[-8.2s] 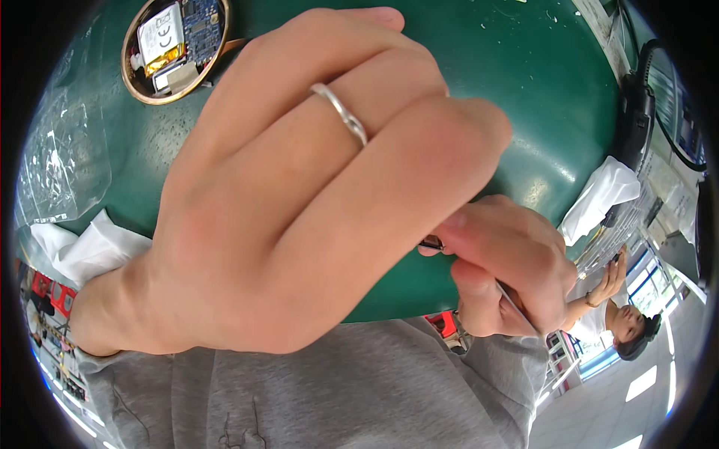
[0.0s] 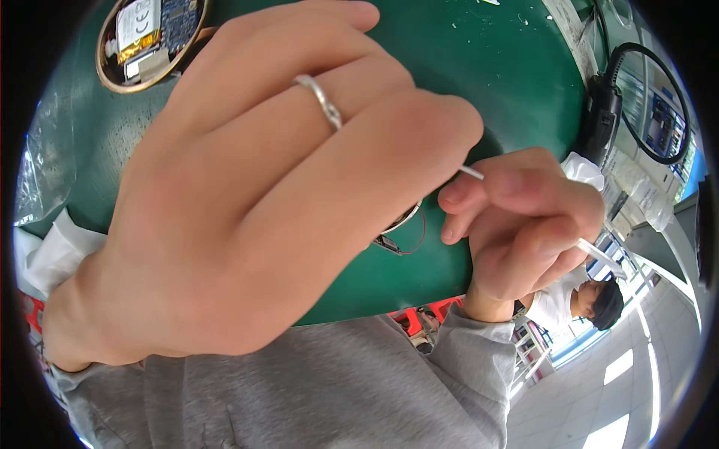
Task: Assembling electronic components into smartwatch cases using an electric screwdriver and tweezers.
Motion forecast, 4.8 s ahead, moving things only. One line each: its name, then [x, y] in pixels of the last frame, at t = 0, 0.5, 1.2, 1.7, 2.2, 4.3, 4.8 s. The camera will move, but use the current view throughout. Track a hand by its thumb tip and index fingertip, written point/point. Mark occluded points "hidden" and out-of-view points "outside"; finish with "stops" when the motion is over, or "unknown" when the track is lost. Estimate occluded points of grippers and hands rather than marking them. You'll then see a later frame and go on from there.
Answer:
silver smartwatch case with wired circuit board and battery: [395, 222] [355, 263] [326, 237] [352, 259] [325, 247] hidden [319, 216]
metal tweezers: [550, 219] [485, 298] [389, 376] [545, 290] [370, 290] hidden [571, 341]
left hand: [336, 220]/[441, 117] [313, 230]/[390, 131] [308, 257]/[426, 165] [297, 274]/[417, 173] [285, 224]/[422, 117] [307, 202]/[406, 142] [259, 212]/[350, 147]
right hand: [575, 243]/[501, 158] [372, 241]/[396, 228] [352, 268]/[361, 246] [583, 376]/[494, 250] [375, 258]/[378, 249] [394, 279]/[414, 271] [540, 405]/[560, 312]

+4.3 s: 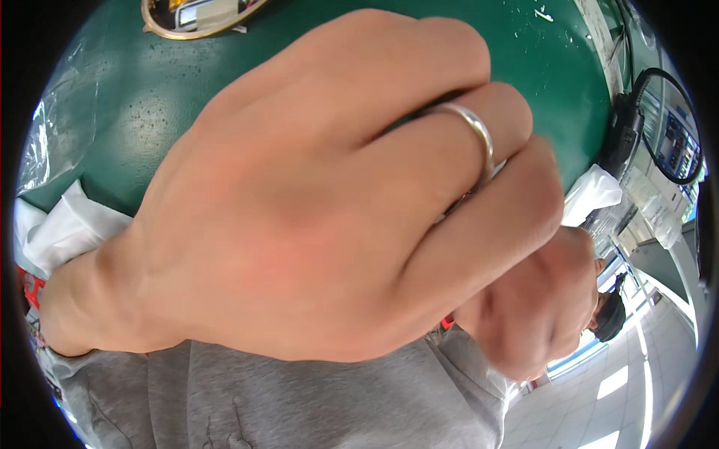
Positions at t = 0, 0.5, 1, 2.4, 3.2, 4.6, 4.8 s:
silver smartwatch case with wired circuit board and battery: hidden [425, 180] [428, 186] hidden [468, 187] [438, 200] [398, 217]
metal tweezers: hidden [605, 288] [492, 275] [448, 378] [518, 295] [528, 245] [536, 238]
left hand: [401, 170]/[504, 131] [356, 173]/[467, 127] [347, 179]/[461, 137] [384, 189]/[484, 140] [377, 183]/[468, 139] [340, 199]/[439, 137] [339, 228]/[442, 155]
right hand: [464, 245]/[485, 236] [585, 345]/[598, 265] [417, 245]/[444, 205] [361, 286]/[416, 243] [438, 289]/[439, 218] [441, 227]/[450, 203] [486, 208]/[462, 190]

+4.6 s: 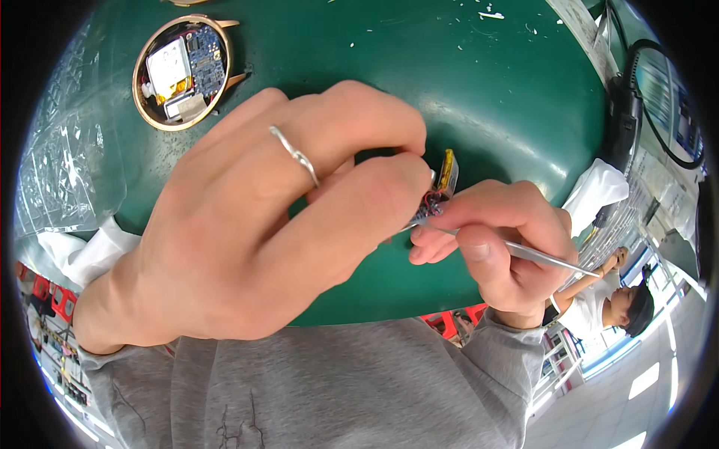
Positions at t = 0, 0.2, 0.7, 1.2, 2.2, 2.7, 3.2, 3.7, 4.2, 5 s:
silver smartwatch case with wired circuit board and battery: [420, 211] [386, 228] [379, 192] [387, 193] [410, 207] [395, 207] [377, 179] [348, 171] [361, 182] [358, 205]
metal tweezers: [515, 247] [520, 239] [522, 184] [510, 148] [509, 169] [509, 174] [583, 191] [501, 190] [504, 231] [484, 228]
left hand: [341, 215]/[407, 158] [342, 240]/[412, 174] [355, 222]/[419, 143] [345, 212]/[408, 128] [361, 202]/[429, 123] [362, 205]/[416, 127] [359, 213]/[404, 126] [326, 203]/[374, 114] [325, 215]/[357, 142] [340, 217]/[391, 152]
right hand: [430, 234]/[436, 212] [464, 215]/[447, 199] [445, 183]/[438, 169] [450, 157]/[449, 128] [451, 154]/[444, 126] [449, 160]/[437, 126] [607, 169]/[541, 100] [480, 184]/[459, 144] [474, 220]/[450, 189] [432, 217]/[406, 190]

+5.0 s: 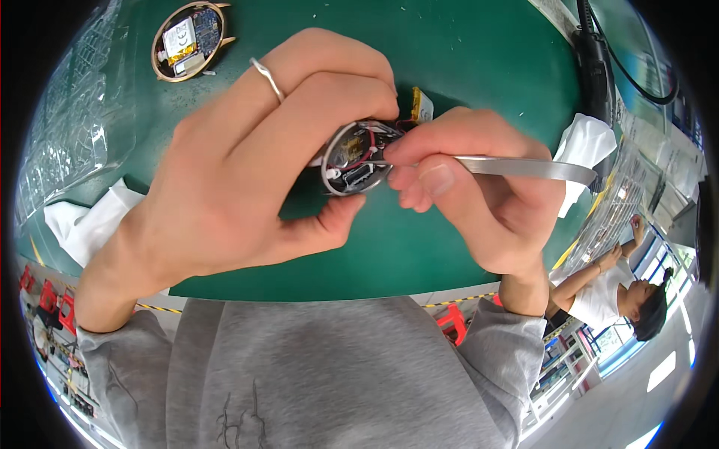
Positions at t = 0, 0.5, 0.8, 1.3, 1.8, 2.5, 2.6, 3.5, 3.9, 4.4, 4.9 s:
silver smartwatch case with wired circuit board and battery: [359, 157] [389, 124] [397, 133] [383, 131] [380, 165] [380, 184] [379, 181] [369, 168] stops
metal tweezers: [483, 166] [507, 142] [514, 150] [477, 223] [456, 225] [471, 223] [471, 219] [475, 177] [469, 185] [471, 173] [476, 173]
left hand: [343, 177]/[385, 99] [365, 206]/[394, 57] [402, 220]/[397, 61] [383, 201]/[395, 65] [373, 226]/[431, 122] [364, 237]/[419, 138] [357, 228]/[410, 136] [353, 211]/[387, 131] [343, 204]/[378, 128] [342, 204]/[383, 127] [345, 201]/[377, 122]
right hand: [430, 158]/[403, 139] [480, 127]/[430, 109] [480, 148]/[439, 127] [410, 209]/[412, 176] [395, 197]/[386, 183] [401, 213]/[400, 167] [393, 206]/[399, 173] [424, 169]/[401, 142] [421, 175]/[397, 158] [422, 164]/[395, 145] [431, 159]/[406, 147]

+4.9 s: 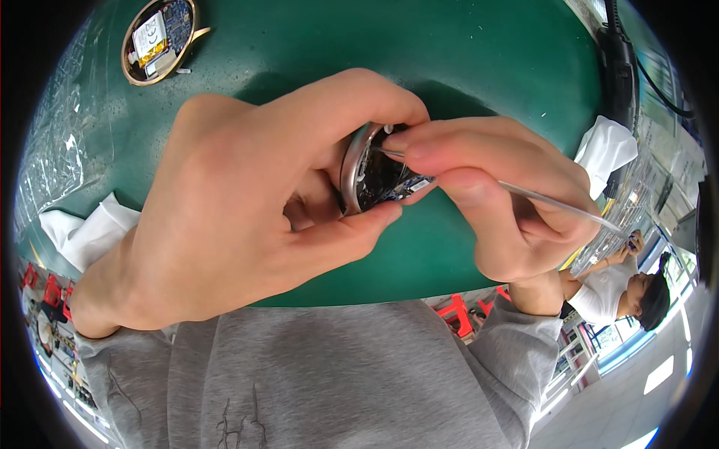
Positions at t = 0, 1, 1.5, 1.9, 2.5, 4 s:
metal tweezers: [506, 186] [509, 178] [511, 180] [507, 179] [509, 182] [524, 197]
left hand: [354, 207]/[392, 119] [369, 196]/[395, 100] [384, 215]/[430, 148] [354, 197]/[376, 118] [368, 196]/[391, 105] [354, 195]/[374, 97]
right hand: [456, 167]/[426, 151] [459, 163]/[430, 141] [465, 162]/[427, 138] [455, 162]/[424, 139] [465, 170]/[442, 152] [449, 177]/[420, 169]

